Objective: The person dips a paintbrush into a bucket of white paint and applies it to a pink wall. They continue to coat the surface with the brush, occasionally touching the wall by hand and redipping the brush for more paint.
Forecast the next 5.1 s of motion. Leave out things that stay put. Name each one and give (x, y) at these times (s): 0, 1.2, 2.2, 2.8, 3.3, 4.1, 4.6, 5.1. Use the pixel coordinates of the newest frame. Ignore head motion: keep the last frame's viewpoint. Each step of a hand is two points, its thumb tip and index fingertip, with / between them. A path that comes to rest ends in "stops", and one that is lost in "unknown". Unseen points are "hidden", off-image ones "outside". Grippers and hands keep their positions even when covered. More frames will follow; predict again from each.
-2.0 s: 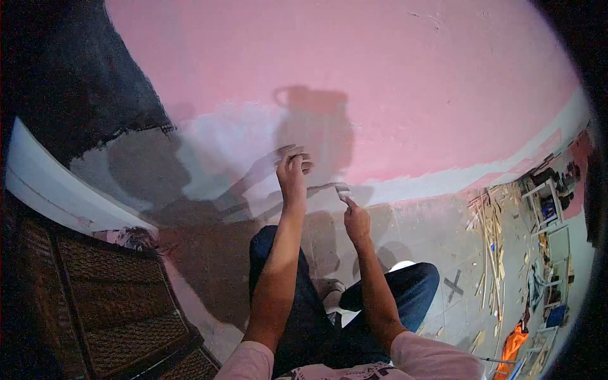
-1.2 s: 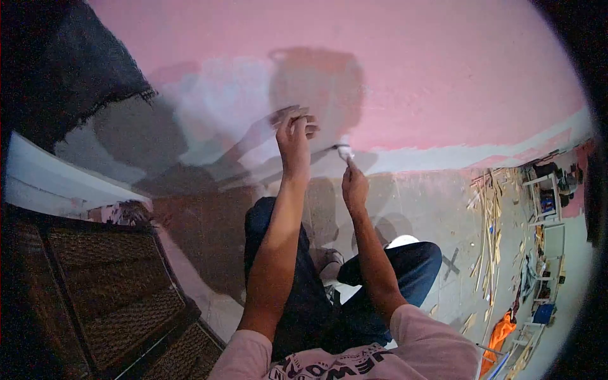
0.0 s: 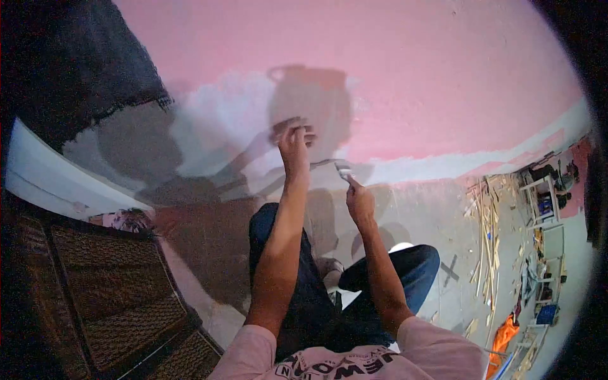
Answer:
paintbrush: (345, 173) (354, 136) (342, 160) (393, 94) (343, 161) (337, 167) (347, 150) (384, 98)
right hand: (352, 188)/(350, 176) (358, 161)/(358, 145) (343, 180)/(344, 175) (396, 132)/(403, 115) (349, 170)/(347, 169) (340, 181)/(341, 176) (356, 160)/(355, 152) (382, 128)/(387, 113)

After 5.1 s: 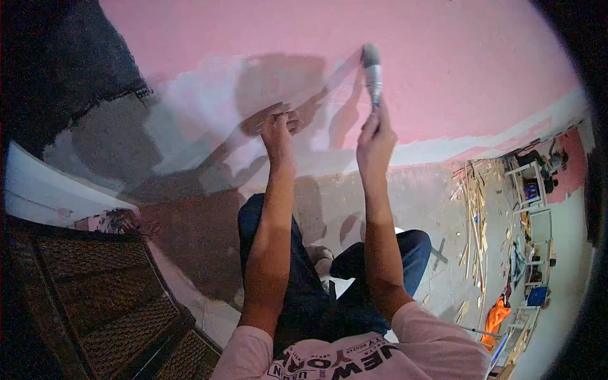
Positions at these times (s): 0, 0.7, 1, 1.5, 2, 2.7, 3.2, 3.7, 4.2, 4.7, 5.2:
paintbrush: (374, 82) (387, 93) (341, 160) (338, 141) (377, 99) (323, 160) (332, 152) (355, 138) (363, 134) (390, 98) (368, 130)
left hand: (284, 115)/(288, 107) (292, 116)/(296, 109) (285, 116)/(287, 106) (292, 114)/(296, 106) (291, 113)/(295, 106) (294, 113)/(298, 109) (298, 112)/(302, 110) (313, 115)/(317, 111) (325, 118)/(324, 113) (317, 118)/(318, 113) (311, 117)/(313, 110)
right hand: (373, 112)/(377, 97) (388, 124)/(393, 108) (347, 179)/(348, 168) (346, 157)/(343, 143) (378, 129)/(384, 108) (325, 176)/(327, 163) (335, 165)/(338, 153) (359, 159)/(363, 146) (367, 157)/(369, 146) (393, 129)/(400, 111) (366, 157)/(378, 141)

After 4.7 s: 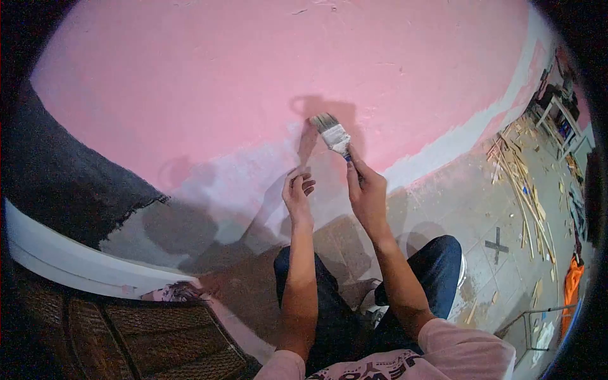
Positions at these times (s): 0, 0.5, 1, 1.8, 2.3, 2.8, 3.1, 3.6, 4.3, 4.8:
paintbrush: (336, 139) (341, 171) (322, 165) (325, 165) (322, 165) (329, 147) (441, 170) (457, 272) (435, 265) (439, 264)
left hand: (300, 176)/(302, 170) (293, 178)/(295, 170) (296, 173)/(299, 167) (260, 186)/(261, 178) (265, 183)/(268, 176) (274, 182)/(276, 175) (281, 181)/(284, 175) (322, 197)/(324, 191) (344, 187)/(343, 182) (355, 186)/(353, 181)
right hand: (351, 165)/(353, 145) (350, 196)/(354, 176) (333, 184)/(332, 167) (338, 183)/(341, 168) (331, 179)/(332, 166) (347, 169)/(345, 152) (449, 197)/(451, 184) (465, 265)/(463, 272) (439, 262)/(437, 268) (446, 262)/(443, 267)

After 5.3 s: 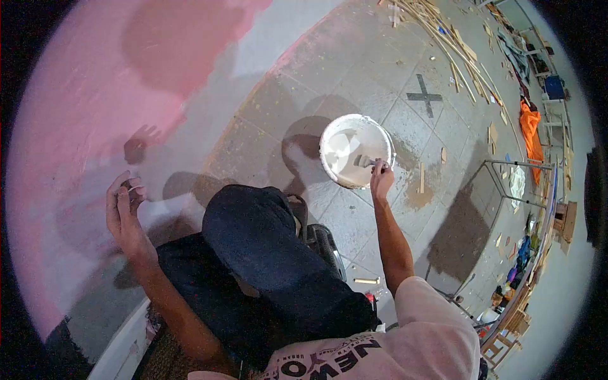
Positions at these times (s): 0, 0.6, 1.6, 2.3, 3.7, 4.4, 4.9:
paintbrush: (369, 161) (374, 165) (348, 93) (61, 250) (151, 212) (147, 189) (41, 246)
left hand: (121, 187)/(127, 175) (120, 200)/(125, 185) (96, 228)/(98, 213) (89, 281)/(88, 272) (85, 275)/(83, 266) (86, 261)/(86, 253) (83, 254)/(82, 246)
right hand: (379, 160)/(376, 162) (381, 164)/(379, 169) (390, 127)/(373, 128) (91, 268)/(69, 247) (158, 215)/(152, 204) (159, 196)/(155, 186) (61, 261)/(44, 245)

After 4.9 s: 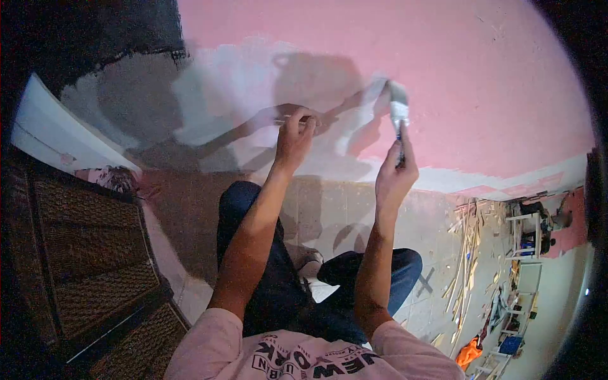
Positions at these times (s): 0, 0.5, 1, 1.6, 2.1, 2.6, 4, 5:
paintbrush: (399, 112) (361, 131) (330, 164) (337, 145) (347, 150) (329, 169) (337, 158) (331, 163)
left hand: (314, 119)/(315, 116) (312, 120)/(313, 117) (310, 116)/(313, 114) (301, 116)/(305, 112) (307, 114)/(311, 112) (315, 115)/(318, 112) (310, 116)/(314, 113) (330, 115)/(333, 113)
right hand: (397, 141)/(405, 123) (368, 153)/(368, 139) (334, 170)/(334, 160) (335, 165)/(340, 151) (344, 172)/(350, 157) (334, 175)/(332, 169) (338, 174)/(337, 165) (330, 179)/(331, 172)

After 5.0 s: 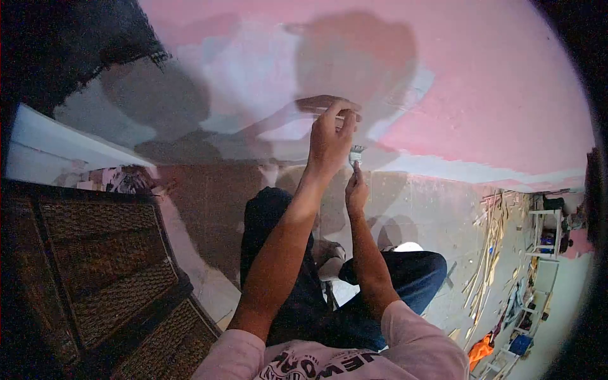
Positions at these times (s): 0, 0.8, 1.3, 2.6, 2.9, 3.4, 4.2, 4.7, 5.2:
paintbrush: (355, 158) (414, 162) (491, 277) (402, 267) (400, 263) (410, 272) (395, 264) (400, 265) (413, 279)
left hand: (353, 113)/(358, 109) (376, 126)/(381, 122) (435, 196)/(437, 192) (442, 191)/(438, 184) (439, 185)/(434, 181) (442, 194)/(436, 187) (448, 204)/(444, 200) (448, 205)/(448, 203) (451, 208)/(451, 206)
right hand: (353, 176)/(355, 168) (417, 184)/(428, 170) (491, 287)/(490, 280) (408, 265)/(400, 270) (405, 262)/(398, 266) (421, 287)/(414, 283) (403, 269)/(394, 271) (409, 274)/(400, 273) (420, 293)/(413, 290)

